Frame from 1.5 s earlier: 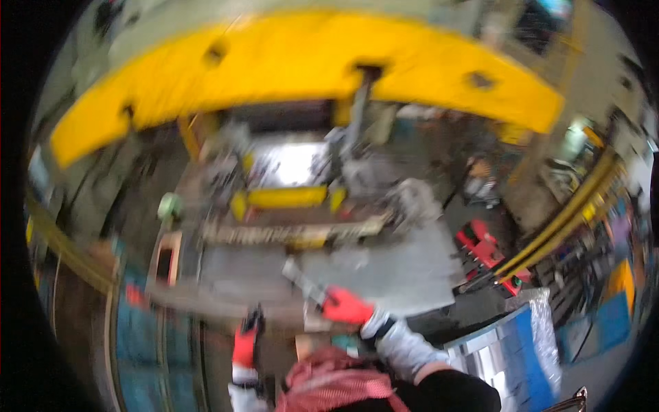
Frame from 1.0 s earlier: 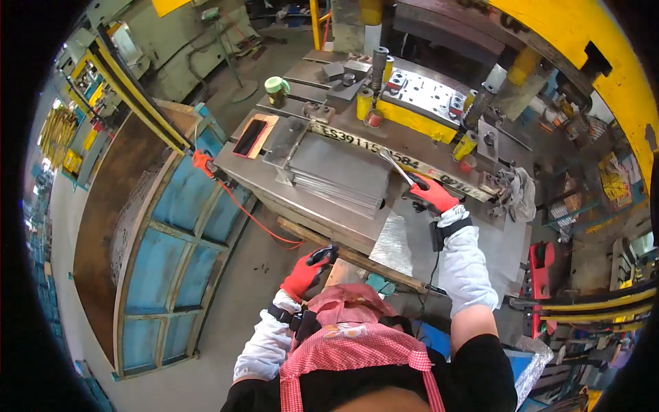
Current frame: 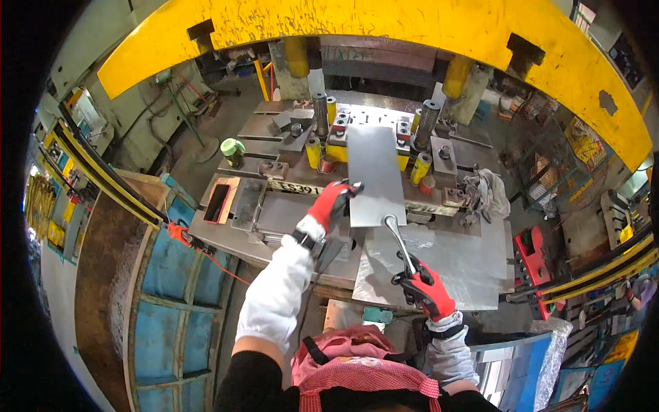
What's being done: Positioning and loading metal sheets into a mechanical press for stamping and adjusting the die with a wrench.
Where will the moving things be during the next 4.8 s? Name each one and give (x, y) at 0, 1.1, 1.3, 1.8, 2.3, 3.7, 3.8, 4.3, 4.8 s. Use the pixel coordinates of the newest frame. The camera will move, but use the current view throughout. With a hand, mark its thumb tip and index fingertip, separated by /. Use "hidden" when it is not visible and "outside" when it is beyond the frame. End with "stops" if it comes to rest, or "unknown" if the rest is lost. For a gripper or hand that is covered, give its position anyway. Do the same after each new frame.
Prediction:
metal pickup tool with round tip: (403, 247) (426, 227) (464, 264) (472, 276) (472, 274) (473, 272) (473, 274) (476, 273) (380, 132)
rectangular metal sheet: (375, 176) (366, 152) (370, 151) (371, 152) (370, 151) (370, 149) (371, 150) (381, 148) (358, 154)
left hand: (354, 196)/(354, 193) (349, 174)/(359, 176) (353, 171)/(365, 174) (355, 171)/(368, 172) (352, 168)/(366, 171) (351, 168)/(362, 172) (353, 168)/(364, 170) (363, 167)/(376, 168) (345, 174)/(355, 175)
right hand: (408, 282)/(406, 260) (422, 250)/(426, 232) (449, 276)/(458, 267) (461, 278)/(457, 282) (460, 278)/(458, 282) (458, 277)/(459, 279) (460, 279)/(459, 280) (462, 280)/(464, 282) (379, 150)/(382, 155)

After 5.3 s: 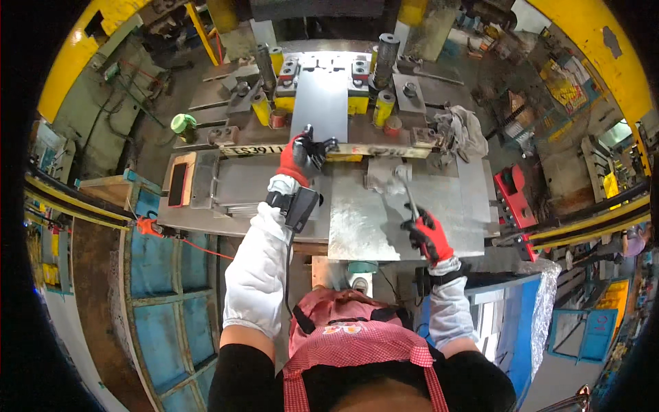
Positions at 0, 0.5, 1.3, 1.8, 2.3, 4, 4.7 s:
metal pickup tool with round tip: (410, 195) (426, 206) (442, 215) (446, 217) (444, 215) (447, 205) (395, 110)
rectangular metal sheet: (321, 105) (329, 83) (330, 79) (330, 79) (330, 79) (330, 79) (323, 86)
left hand: (307, 130)/(315, 128) (310, 105)/(320, 101) (250, 236)/(243, 222) (258, 245)/(251, 225) (257, 243)/(252, 225) (257, 245)/(248, 229) (318, 113)/(335, 112)
right hand: (414, 225)/(411, 208) (418, 228)/(419, 216) (431, 225)/(433, 218) (434, 224)/(436, 220) (434, 221)/(433, 224) (427, 225)/(442, 208) (399, 147)/(396, 130)

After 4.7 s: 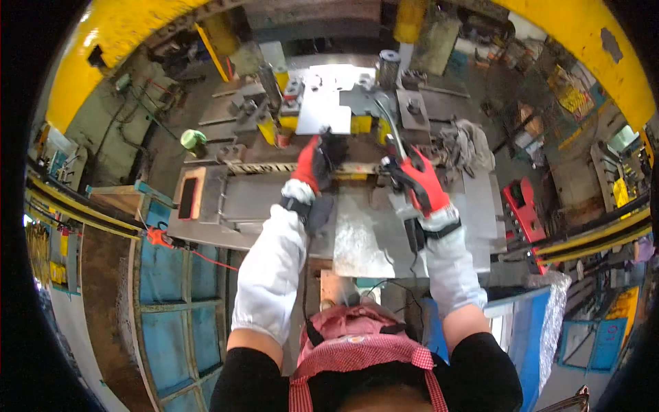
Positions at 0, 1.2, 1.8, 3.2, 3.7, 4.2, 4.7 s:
metal pickup tool with round tip: (392, 129) (368, 187) (361, 109) (454, 233) stops
rectangular metal sheet: (323, 106) (330, 193) (334, 115) stops
small stamped metal plate: (364, 101) hidden hidden (398, 195) stops
left hand: (318, 133)/(335, 131) (253, 146)/(284, 145) (310, 149)/(327, 146) (320, 146)/(330, 144) (319, 149)/(329, 146) (321, 148)/(334, 144) (315, 144)/(327, 148)
right hand: (396, 166)/(394, 148) (381, 219)/(373, 194) (356, 127)/(358, 123) (440, 239)/(444, 233) stops

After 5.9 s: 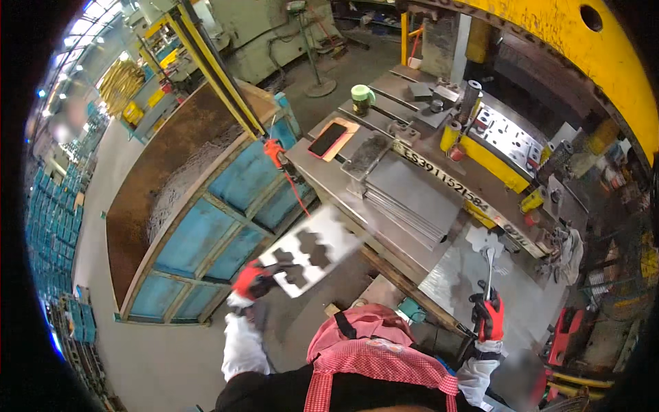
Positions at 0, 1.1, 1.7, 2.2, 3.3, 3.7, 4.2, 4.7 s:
metal pickup tool with round tip: (489, 276) (467, 216) (457, 210) (452, 247) (498, 213) (520, 299) (515, 314) (517, 314)
rectangular metal sheet: (414, 193) (414, 193) (414, 193) (412, 211) (501, 159) (494, 158) stops
small stamped metal plate: (484, 242) hidden hidden (500, 254) stops
left hand: (274, 272)/(279, 271) (346, 264)/(353, 260) (414, 232)/(427, 237) (402, 220)/(404, 230) (467, 170)/(477, 174) (471, 168)/(480, 172) stops
right hand: (480, 299)/(483, 284) (472, 243)/(471, 232) (464, 226)/(463, 224) (457, 275)/(458, 258) (490, 241)/(491, 230) (501, 300)/(513, 295) (504, 311)/(507, 309) (506, 311)/(507, 310)

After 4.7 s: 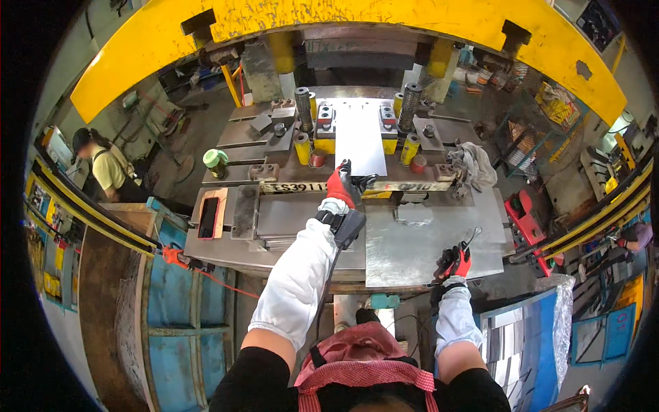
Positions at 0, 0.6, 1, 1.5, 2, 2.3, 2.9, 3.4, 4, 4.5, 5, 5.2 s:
metal pickup tool with round tip: (471, 242) (471, 243) (458, 234) (469, 241) (468, 232) (378, 126) (441, 225) (445, 237) (459, 244) stops
rectangular metal sheet: (359, 139) (363, 139) (362, 140) (360, 140) (361, 139) (353, 143) (355, 148) (352, 127) (357, 125) stops
left hand: (345, 159)/(355, 157) (344, 159)/(354, 156) (348, 171)/(348, 166) (343, 157)/(356, 157) (345, 160)/(356, 159) (340, 164)/(348, 166) (343, 169)/(352, 168) (335, 146)/(341, 142) (297, 228)/(293, 217) (293, 277)/(286, 262) stops
right hand: (459, 247)/(459, 246) (455, 249)/(459, 243) (455, 244)/(454, 244) (457, 248)/(459, 245) (452, 240)/(457, 232) (382, 145)/(384, 149) (444, 247)/(438, 236) (440, 256)/(434, 249) (449, 254)/(449, 249) (452, 252)/(452, 247) stops

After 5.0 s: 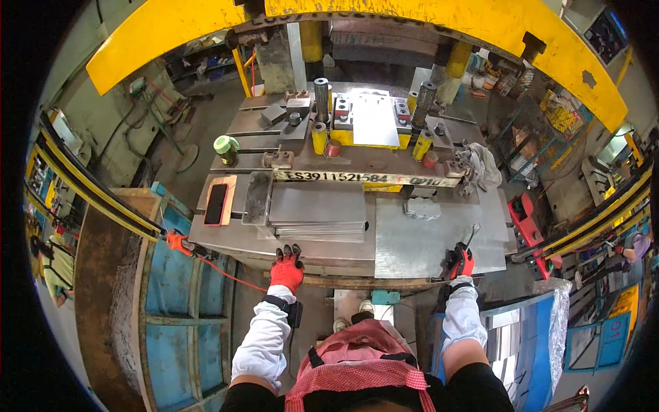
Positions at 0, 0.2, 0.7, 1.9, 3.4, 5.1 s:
metal pickup tool with round tip: (471, 240) (470, 240) (469, 239) (469, 240) (447, 211) (399, 142)
rectangular metal sheet: (375, 118) (375, 118) (375, 118) (375, 118) (364, 118) (382, 134)
left hand: (302, 265)/(296, 249) (301, 266)/(296, 250) (299, 264)/(295, 248) (301, 263)/(295, 248) (358, 137)/(368, 137) (372, 161)/(382, 154)
right hand: (460, 247)/(460, 244) (460, 246)/(460, 244) (460, 247)/(460, 244) (460, 247)/(461, 244) (449, 237)/(445, 220) (404, 149)/(403, 138)

